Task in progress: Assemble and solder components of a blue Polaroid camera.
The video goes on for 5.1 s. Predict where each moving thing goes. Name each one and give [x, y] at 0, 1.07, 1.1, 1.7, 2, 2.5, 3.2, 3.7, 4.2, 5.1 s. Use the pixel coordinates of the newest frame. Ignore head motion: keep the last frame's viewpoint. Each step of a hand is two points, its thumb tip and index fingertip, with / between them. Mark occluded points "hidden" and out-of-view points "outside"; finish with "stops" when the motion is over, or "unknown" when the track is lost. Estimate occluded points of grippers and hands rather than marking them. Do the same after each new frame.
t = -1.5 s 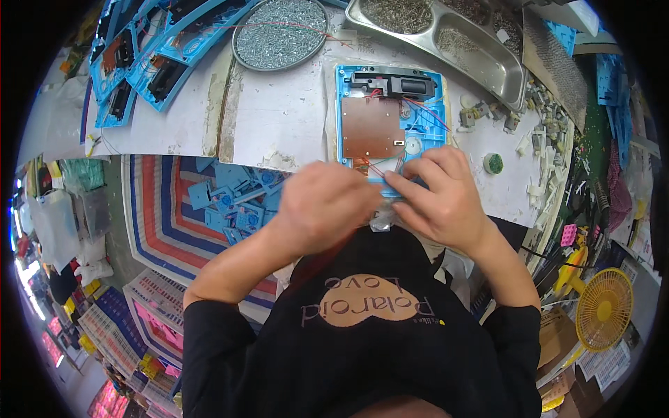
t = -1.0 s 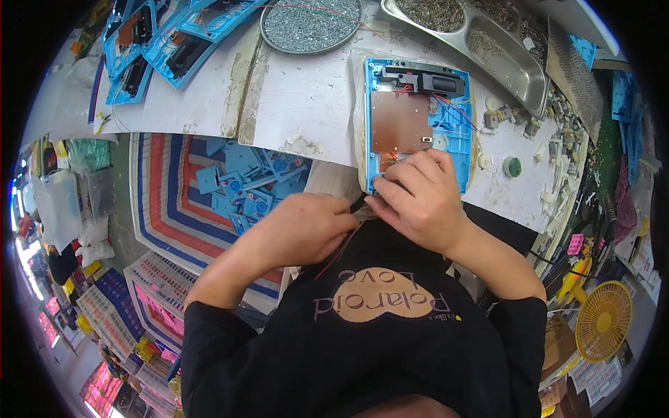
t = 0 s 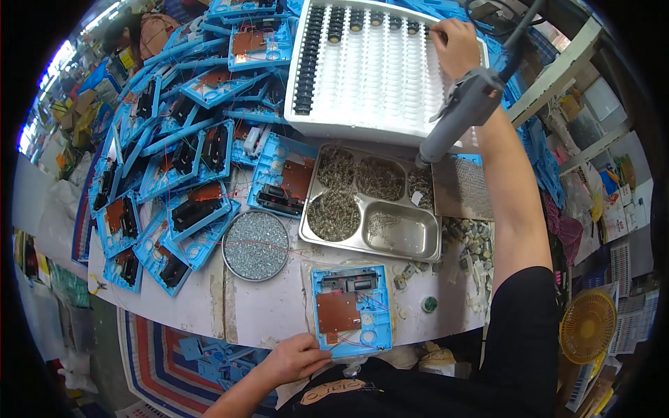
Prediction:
white plastic slider piece: hidden hidden hidden hidden hidden [479, 300] [425, 222] [401, 353] [400, 361] [420, 337]
small metal spring: hidden hidden hidden hidden hidden hidden hidden [386, 354] [385, 362] [401, 340]
left hand: [327, 363]/[328, 355] [325, 357]/[329, 350] [325, 357]/[329, 350] [323, 358]/[326, 350] [332, 351]/[335, 342] [398, 231]/[396, 226] [411, 242]/[412, 234] [374, 353]/[383, 350] [375, 359]/[379, 361] [365, 300]/[355, 296]
right hand: [432, 33]/[433, 28] [375, 337]/[374, 329] [375, 336]/[374, 328] [385, 341]/[379, 333] [459, 282]/[461, 277] [472, 305]/[474, 297] [423, 238]/[427, 230] [407, 360]/[404, 348] [407, 365]/[405, 355] [420, 350]/[417, 331]

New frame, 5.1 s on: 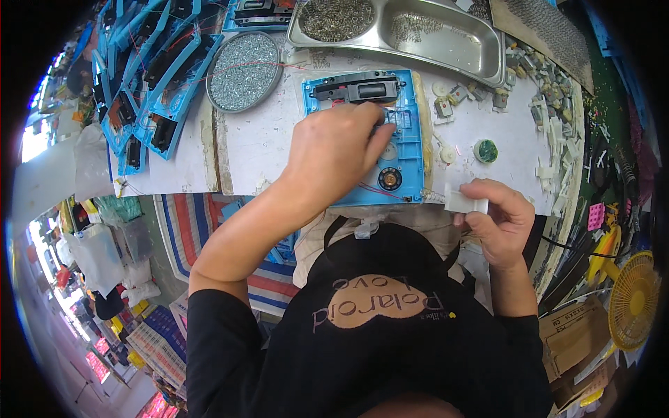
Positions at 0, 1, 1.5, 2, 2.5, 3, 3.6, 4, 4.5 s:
white plastic slider piece: [464, 200] [461, 172] [397, 148] [392, 151] [401, 150] stops
small metal spring: [435, 196] [433, 167] [383, 147] hidden hidden hidden hidden hidden hidden
small silver motor: hidden hidden hidden hidden hidden [524, 139] [541, 175] [550, 181] [507, 152]
left hand: [387, 127]/[374, 122] [379, 144]/[383, 137] [371, 150]/[374, 140] [374, 157]/[378, 145] [369, 165]/[377, 155] [447, 150]/[443, 134] [533, 142]/[516, 139] [534, 36]/[529, 25] [570, 106]/[574, 101]
right hand: [462, 221]/[462, 189] [460, 191]/[466, 167] [417, 162]/[411, 143] [410, 162]/[401, 143] [581, 129]/[584, 130] [514, 146]/[529, 137] [518, 185]/[541, 147] [533, 191]/[551, 160] [507, 167]/[507, 140]

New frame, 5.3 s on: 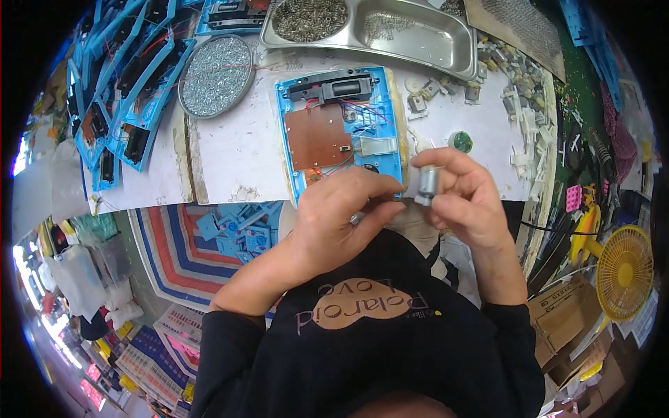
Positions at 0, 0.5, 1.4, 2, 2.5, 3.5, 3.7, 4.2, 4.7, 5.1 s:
small silver motor: [428, 183] [410, 192] [406, 207] [418, 122] [382, 115] hidden hidden hidden [378, 116] [378, 116]
left hand: [395, 206]/[396, 188] [392, 214]/[390, 189] [374, 211]/[372, 185] [328, 152]/[333, 139] [328, 151]/[330, 140] [291, 131]/[289, 114] [298, 135]/[293, 105] [363, 117]/[371, 106] [353, 116]/[357, 109] [359, 120]/[365, 109]
right hand: [435, 197]/[415, 156] [408, 211]/[397, 166] [413, 209]/[411, 189] [425, 134]/[421, 111] [385, 126]/[385, 108] [361, 114]/[357, 104] [380, 118]/[384, 109] [385, 120]/[391, 108] [429, 141]/[430, 129] [608, 194]/[607, 189]

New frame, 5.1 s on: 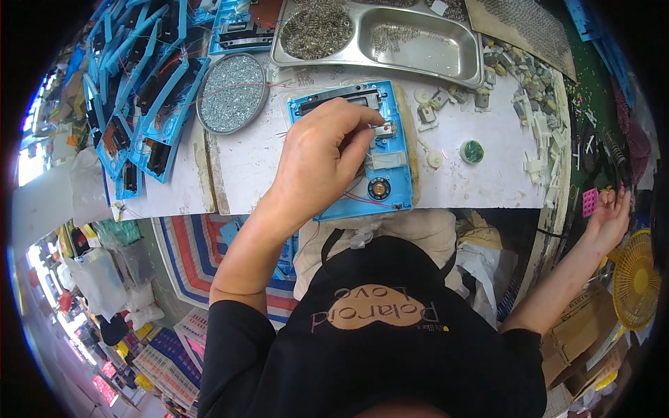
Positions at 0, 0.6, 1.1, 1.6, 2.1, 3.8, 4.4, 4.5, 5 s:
black soldering iron: [621, 165] [604, 169] [406, 95] [436, 118] [483, 182] [482, 172] [464, 167] [464, 167] [476, 163]
right hand: [623, 196]/[622, 190] [604, 226]/[608, 183] [387, 134]/[395, 84] [420, 149]/[443, 127] [479, 192]/[490, 173] [479, 188]/[492, 163] [457, 181]/[470, 156] [458, 182]/[471, 156] [473, 174]/[484, 151]

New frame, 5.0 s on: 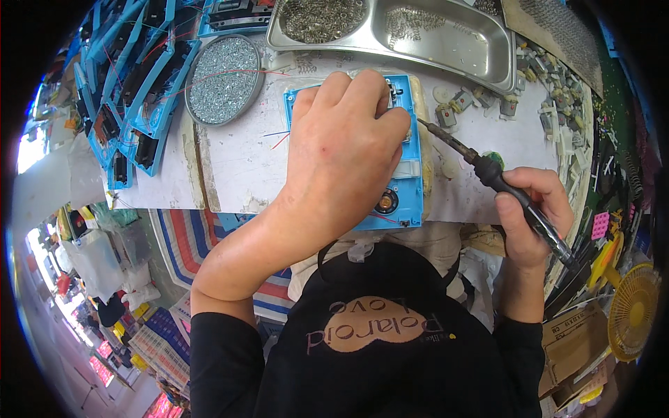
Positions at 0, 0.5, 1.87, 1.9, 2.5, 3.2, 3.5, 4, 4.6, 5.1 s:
black soldering iron: [499, 183] [501, 189] [493, 148] [482, 128] [365, 85] [469, 134] [455, 183] [441, 180] [445, 180] [442, 175]
left hand: [387, 136]/[389, 133] [386, 135]/[389, 130] [346, 118]/[348, 108] [352, 120]/[354, 110] [355, 134]/[350, 115] [346, 129]/[339, 128] [341, 130]/[335, 127] [340, 129]/[334, 127] [339, 130]/[333, 125] [345, 125]/[336, 121]
right hand: [494, 197]/[510, 171] [494, 205]/[512, 179] [473, 182]/[492, 137] [463, 173]/[482, 124] [362, 128]/[330, 74] [444, 160]/[466, 126] [447, 198]/[462, 169] [431, 190]/[438, 169] [436, 195]/[445, 175] [433, 188]/[441, 164]

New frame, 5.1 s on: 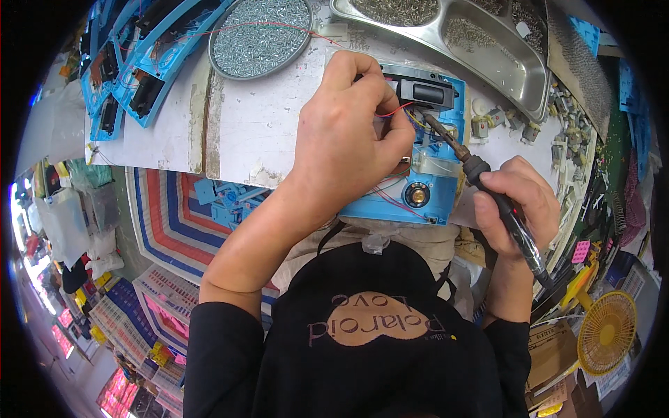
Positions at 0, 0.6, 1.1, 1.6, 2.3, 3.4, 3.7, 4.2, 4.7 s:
black soldering iron: [485, 181] [484, 177] [494, 192] [501, 193] [533, 193] [510, 229] [498, 220] [493, 218] [520, 224]
left hand: [392, 111]/[386, 105] [400, 115]/[388, 108] [393, 110]/[389, 105] [394, 109]/[388, 106] [418, 156]/[426, 148] [404, 174]/[414, 168] stops
right hand: [472, 191]/[489, 171] [470, 185]/[487, 166] [481, 204]/[500, 185] [488, 206]/[507, 189] [518, 211]/[543, 189] [511, 243]/[516, 226] [497, 233]/[502, 216] [491, 228]/[495, 210] [523, 239]/[529, 218]

